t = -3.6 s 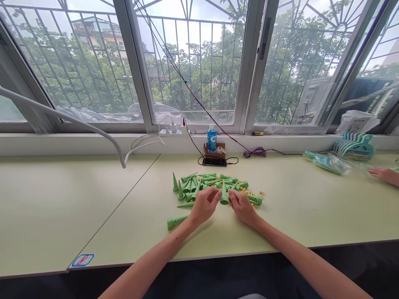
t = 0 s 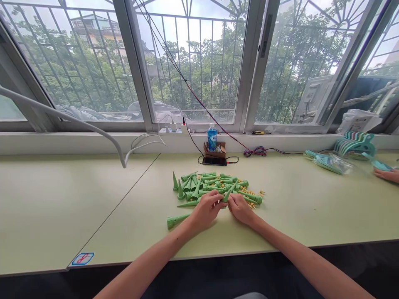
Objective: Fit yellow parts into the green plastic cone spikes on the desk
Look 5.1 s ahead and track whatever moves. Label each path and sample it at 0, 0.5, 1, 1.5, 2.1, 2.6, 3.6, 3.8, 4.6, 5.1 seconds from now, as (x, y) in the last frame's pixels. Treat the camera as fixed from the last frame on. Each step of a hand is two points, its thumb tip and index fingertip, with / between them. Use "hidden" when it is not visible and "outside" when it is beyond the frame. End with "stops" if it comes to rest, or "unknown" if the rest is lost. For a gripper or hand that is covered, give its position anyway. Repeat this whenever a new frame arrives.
left hand: (226, 203)/(223, 207) (229, 202)/(221, 208) (227, 197)/(224, 203) (227, 197)/(222, 207) (225, 197)/(222, 210) (225, 198)/(221, 211) (226, 196)/(223, 209) (225, 198)/(222, 209) (226, 198)/(222, 210) (224, 195)/(220, 204)
right hand: (226, 195)/(232, 207) (226, 196)/(233, 206) (226, 194)/(233, 204) (221, 203)/(231, 209) stops

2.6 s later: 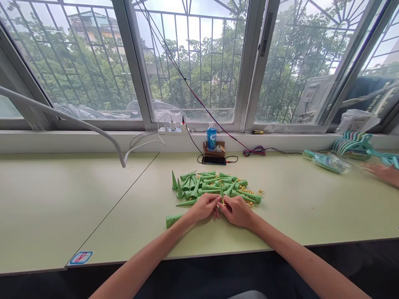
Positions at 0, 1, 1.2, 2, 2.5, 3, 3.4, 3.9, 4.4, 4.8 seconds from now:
green plastic cone spike: (222, 195) (222, 196) (222, 196) (222, 196) (221, 195) (216, 200) (212, 206) (213, 211) (213, 211) (214, 216)
small yellow plastic valve: (223, 203) (223, 203) (223, 203) (223, 203) (222, 201) (221, 200) (217, 209) (219, 213) (220, 215) (220, 221)
left hand: (224, 197)/(220, 210) (224, 196)/(222, 208) (224, 197)/(221, 209) (224, 197)/(221, 210) (223, 194)/(219, 203) (219, 194)/(212, 201) (217, 200)/(213, 196) (217, 202)/(215, 203) (215, 206)/(215, 205) (214, 212)/(215, 211)

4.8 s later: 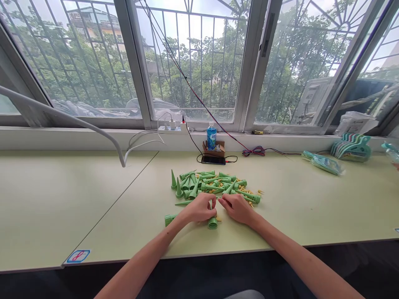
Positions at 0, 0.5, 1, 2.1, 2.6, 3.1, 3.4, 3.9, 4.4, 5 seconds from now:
small yellow plastic valve: (219, 220) (218, 211) (217, 211) (217, 211) (217, 211) (217, 211) (217, 211) (217, 211) (220, 213) (224, 216)
small yellow plastic part: hidden hidden (198, 209) (197, 204) (218, 190) (217, 189) (217, 188) (217, 187) (221, 183) (222, 183)
left hand: (213, 212)/(214, 210) (211, 201)/(211, 204) (204, 180)/(201, 188) (200, 202)/(198, 207) (218, 189)/(216, 192) (217, 189)/(215, 191) (217, 191)/(217, 192) (218, 189)/(217, 193) (223, 200)/(218, 206) (224, 203)/(220, 211)
right hand: (220, 199)/(228, 208) (221, 199)/(229, 207) (218, 207)/(223, 210) (215, 209)/(220, 211) (221, 200)/(218, 201) (219, 194)/(217, 194) (217, 196)/(217, 195) (219, 191)/(217, 192) (223, 187)/(219, 185) (224, 186)/(220, 183)

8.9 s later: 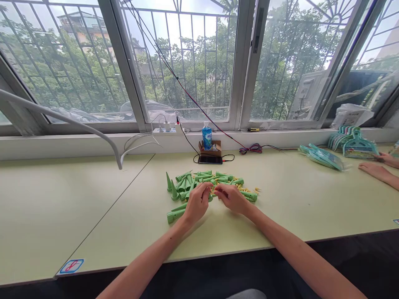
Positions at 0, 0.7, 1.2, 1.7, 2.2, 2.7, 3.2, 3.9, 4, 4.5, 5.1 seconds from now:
right hand: (216, 192)/(215, 194) (216, 191)/(222, 200) (215, 193)/(219, 199) (215, 194)/(219, 199) (215, 194)/(219, 200) (214, 195)/(218, 199) stops

